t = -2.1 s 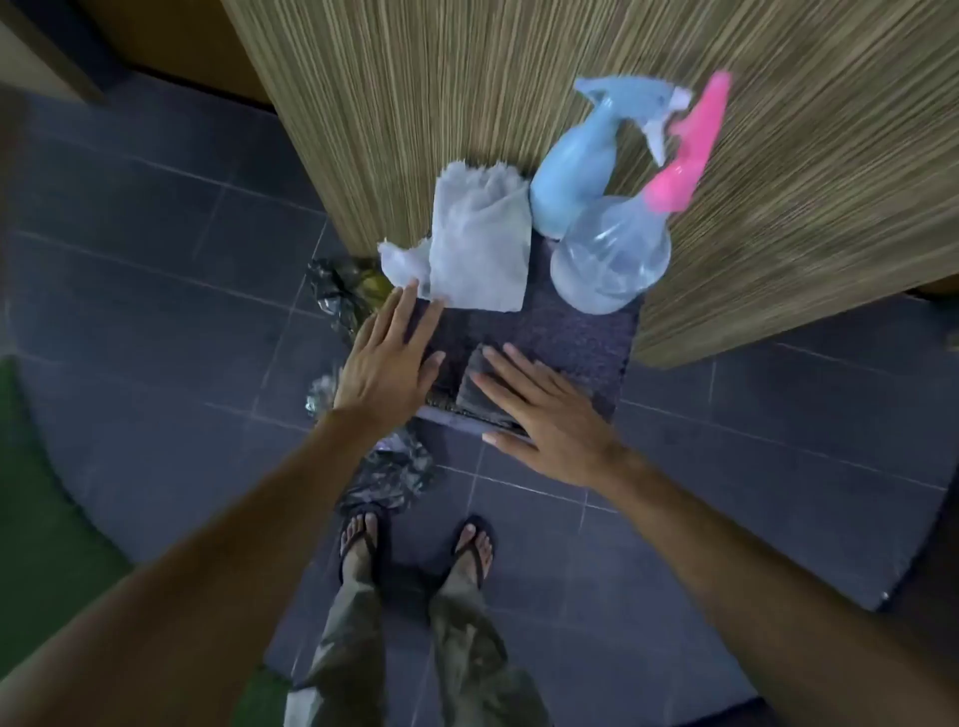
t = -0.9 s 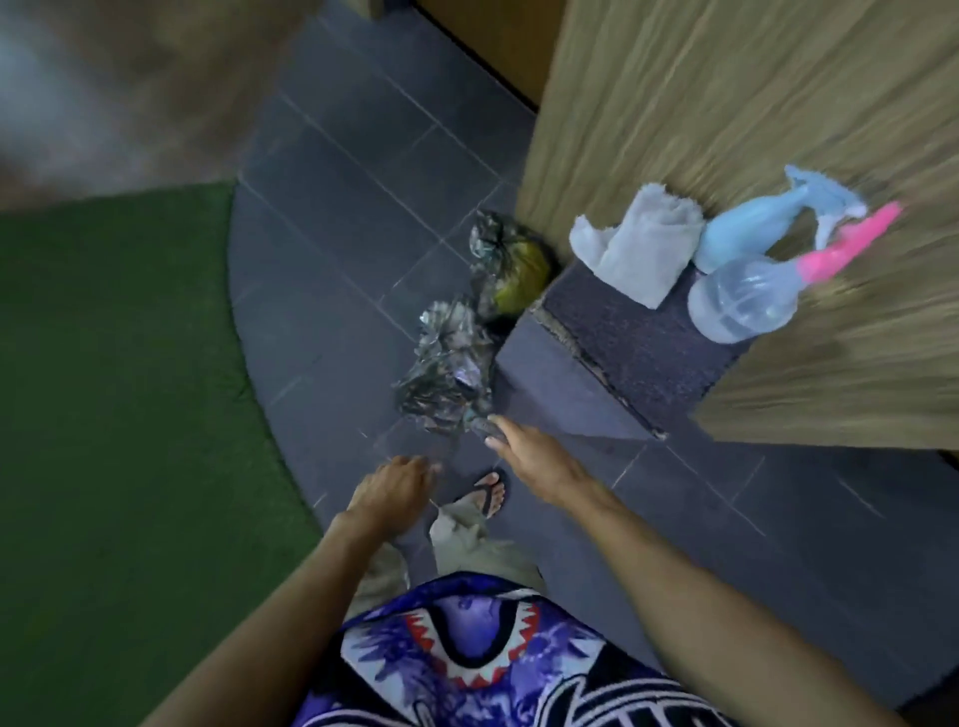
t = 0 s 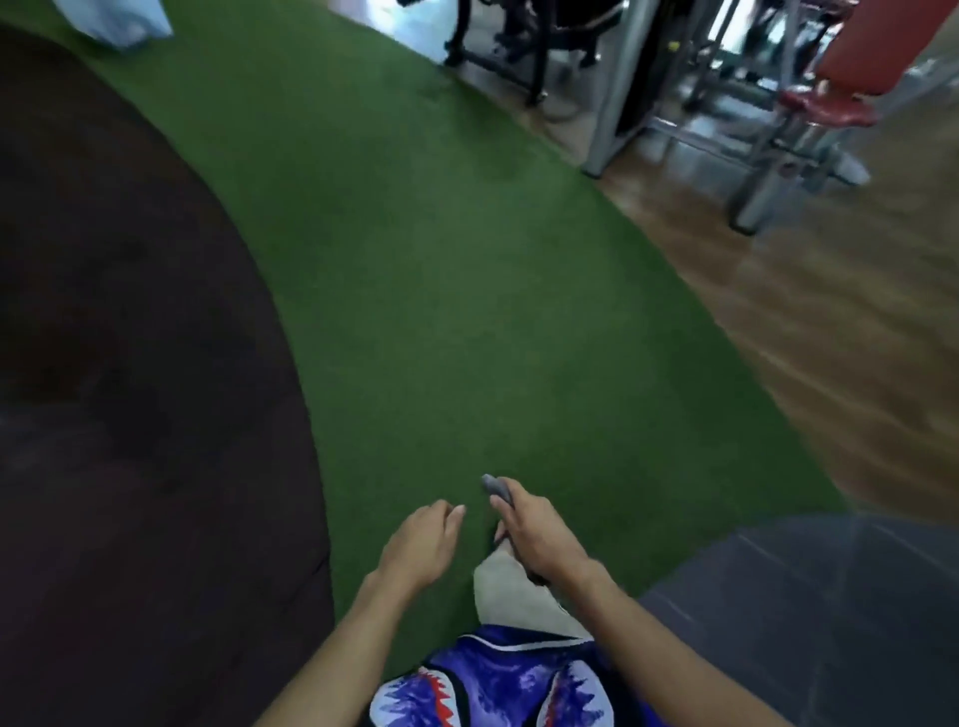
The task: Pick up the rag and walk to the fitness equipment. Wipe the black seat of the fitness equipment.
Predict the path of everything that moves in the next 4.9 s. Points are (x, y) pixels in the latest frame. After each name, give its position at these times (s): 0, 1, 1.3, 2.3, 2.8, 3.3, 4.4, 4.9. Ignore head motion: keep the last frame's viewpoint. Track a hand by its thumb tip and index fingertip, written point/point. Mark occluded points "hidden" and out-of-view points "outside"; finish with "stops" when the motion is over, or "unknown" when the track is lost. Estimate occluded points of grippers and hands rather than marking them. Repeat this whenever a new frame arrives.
folded gray rag: (499, 493) (220, 150) (136, 99) outside outside outside outside outside
left hand: (459, 507)/(449, 532) (187, 171)/(194, 194) (116, 117)/(126, 140) outside outside outside outside outside
right hand: (491, 498)/(483, 482) (214, 147)/(220, 157) (131, 95)/(136, 106) outside outside outside outside outside

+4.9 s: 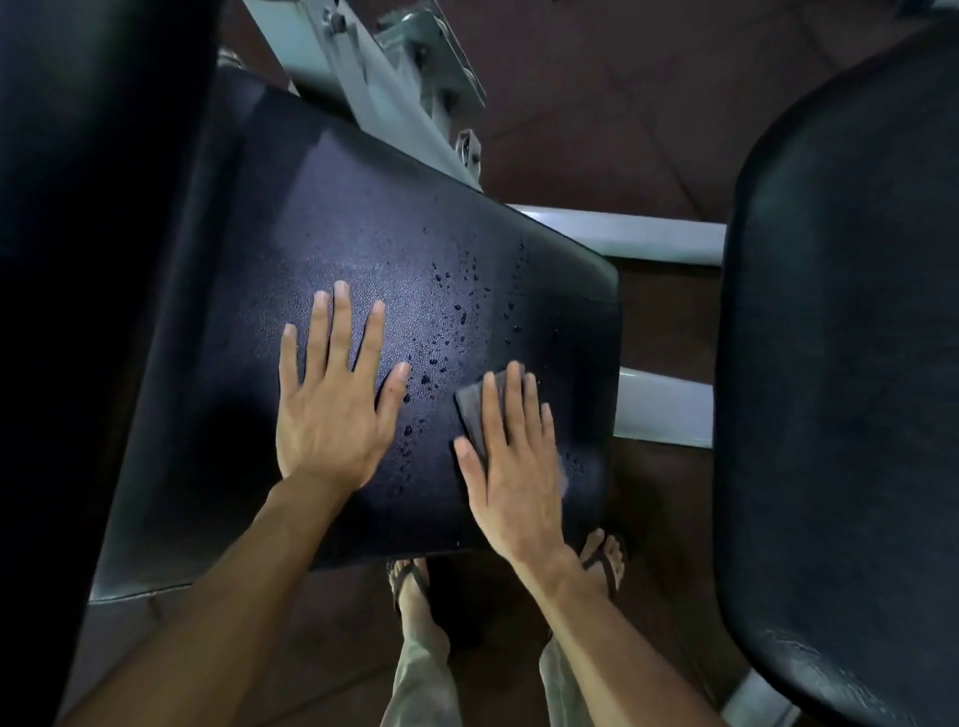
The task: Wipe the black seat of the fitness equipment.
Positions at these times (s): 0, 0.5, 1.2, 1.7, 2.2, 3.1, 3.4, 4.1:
folded gray rag: (494, 427) (526, 296) (533, 288) (601, 344) (530, 465) (578, 330) (469, 352) (465, 330)
right hand: (466, 437)/(498, 380) (489, 279)/(525, 238) (505, 266)/(540, 233) (594, 336)/(626, 314) (508, 466)/(526, 417) (569, 319)/(599, 295) (450, 366)/(471, 317) (440, 343)/(467, 294)

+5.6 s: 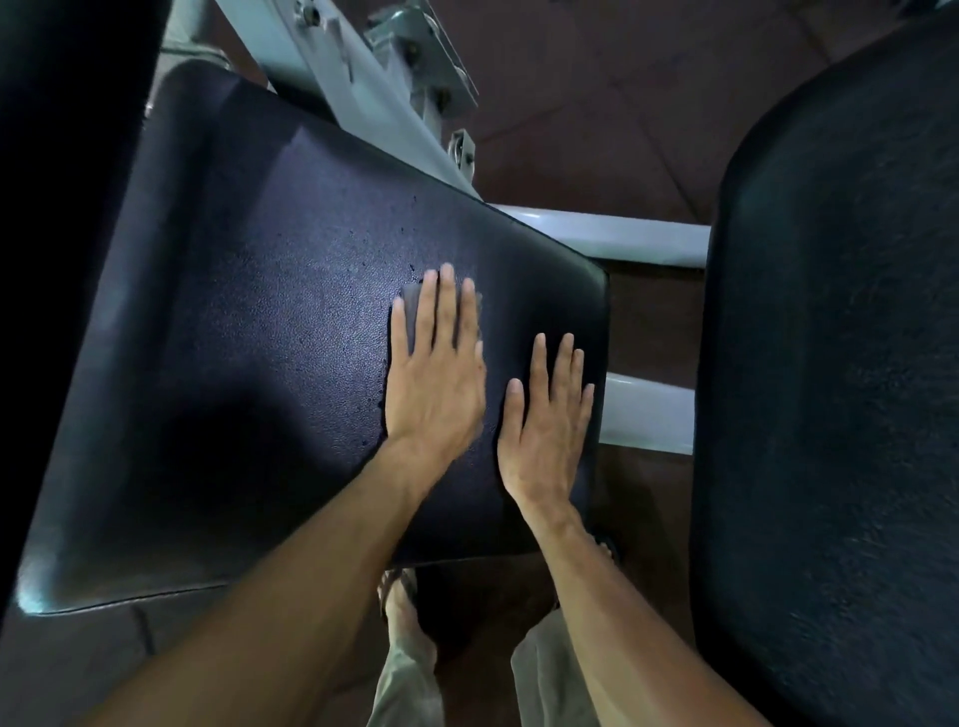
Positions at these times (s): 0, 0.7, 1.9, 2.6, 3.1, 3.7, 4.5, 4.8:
folded gray rag: (441, 342) (379, 449) (427, 459) (310, 488) (432, 273) (446, 447) (474, 456) (564, 315)
left hand: (473, 344)/(458, 283) (417, 456)/(400, 389) (454, 459)/(455, 397) (353, 499)/(331, 429) (470, 282)/(458, 218) (422, 351)/(411, 297) (409, 341)/(396, 284) (411, 341)/(397, 282)
right hand: (522, 383)/(547, 341) (522, 384)/(547, 342) (523, 386)/(548, 342) (521, 385)/(545, 342) (521, 385)/(546, 341) (506, 408)/(534, 361) (461, 443)/(506, 404) (561, 289)/(617, 288)

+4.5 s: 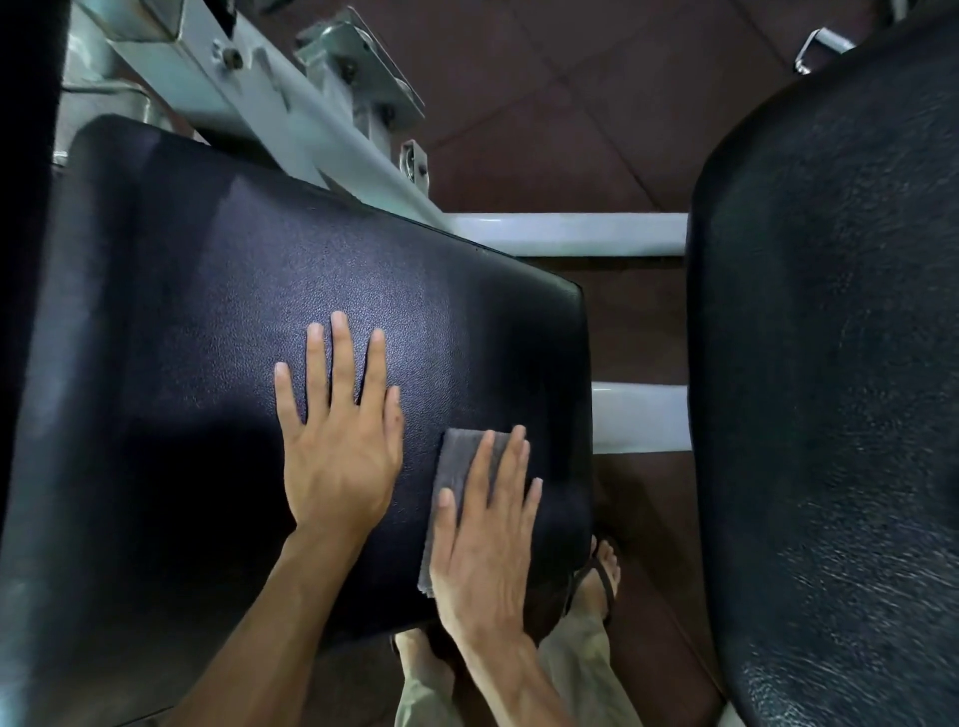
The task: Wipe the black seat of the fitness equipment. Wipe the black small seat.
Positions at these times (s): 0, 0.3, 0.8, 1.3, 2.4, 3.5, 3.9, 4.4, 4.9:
folded gray rag: (470, 502) (542, 338) (480, 471) (474, 466) outside outside outside outside outside
left hand: (386, 392)/(365, 333) (389, 392)/(366, 332) (394, 389)/(368, 329) (397, 391)/(368, 332) outside unknown
right hand: (455, 490)/(495, 440) (536, 312)/(592, 302) (446, 470)/(487, 406) (459, 451)/(479, 401) outside unknown

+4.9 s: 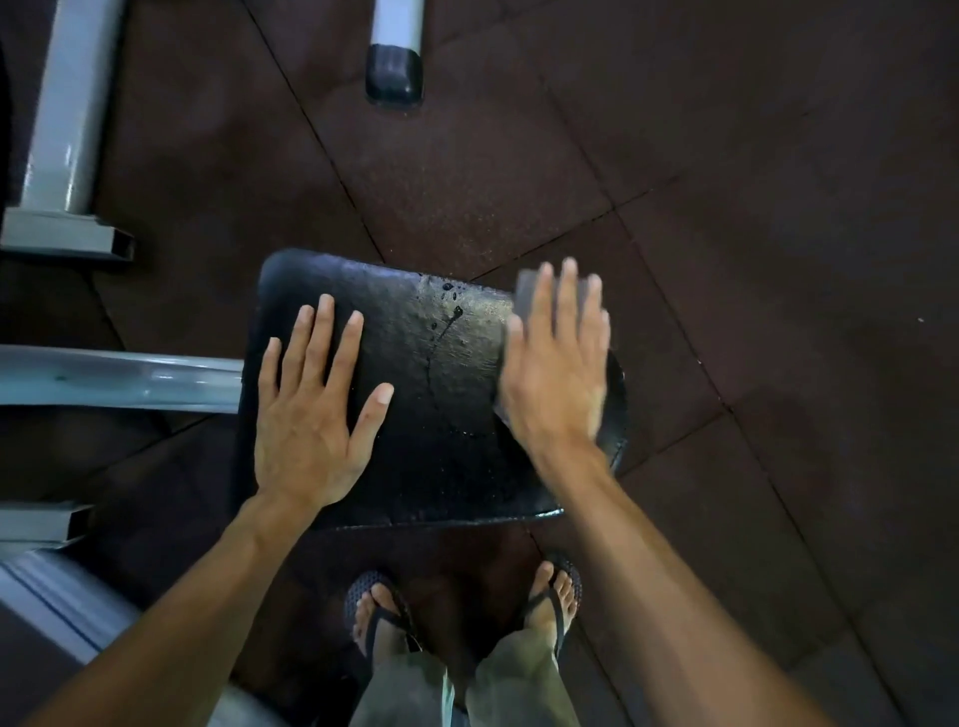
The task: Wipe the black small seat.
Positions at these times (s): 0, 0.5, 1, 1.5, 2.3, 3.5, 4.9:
folded gray rag: (545, 337) (586, 369) (571, 396) (452, 434) (324, 346) (311, 401) (547, 434)
left hand: (379, 383)/(348, 317) (375, 381)/(347, 318) (373, 379)/(347, 318) (372, 380)/(349, 318) (358, 313)/(345, 256) (341, 368)/(319, 310) (407, 382)/(377, 321)
right hand: (522, 318)/(556, 271) (569, 345)/(599, 299) (545, 385)/(567, 329) (494, 378)/(520, 314) (538, 373)/(555, 319) (539, 377)/(558, 322) (514, 451)/(538, 382)

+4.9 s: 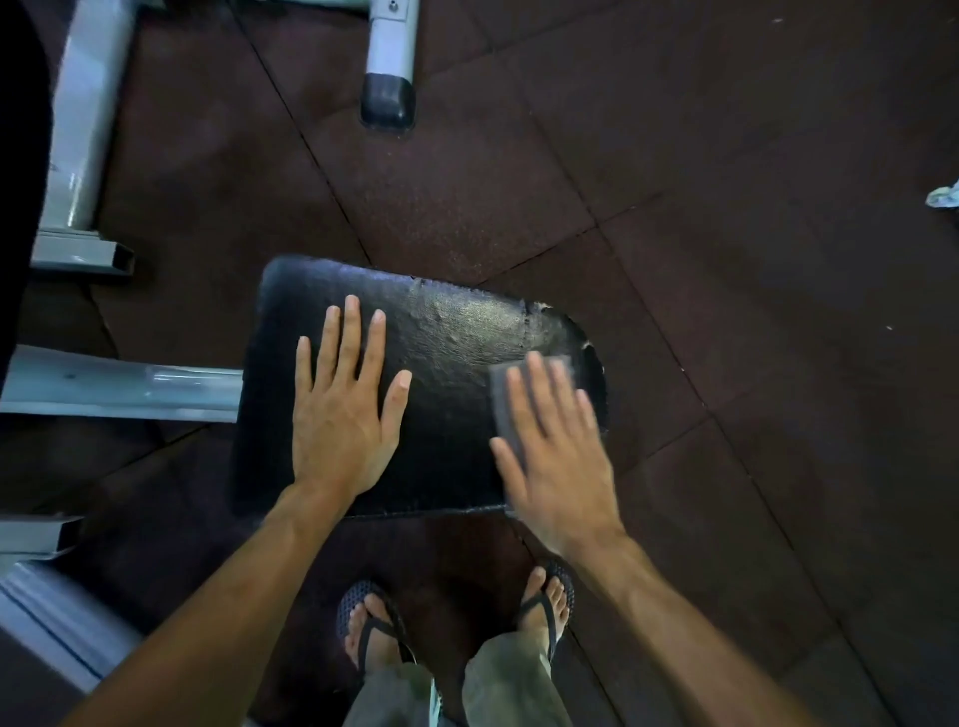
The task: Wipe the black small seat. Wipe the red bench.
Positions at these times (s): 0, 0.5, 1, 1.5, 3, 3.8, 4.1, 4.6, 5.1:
folded gray rag: (532, 423) (496, 417) (506, 453) outside outside outside outside outside outside
left hand: (400, 374)/(372, 318) (401, 374)/(372, 318) (429, 467)/(395, 403) outside outside outside outside outside outside
right hand: (501, 440)/(523, 374) (459, 435)/(488, 368) (502, 460)/(516, 397) outside outside outside outside outside outside

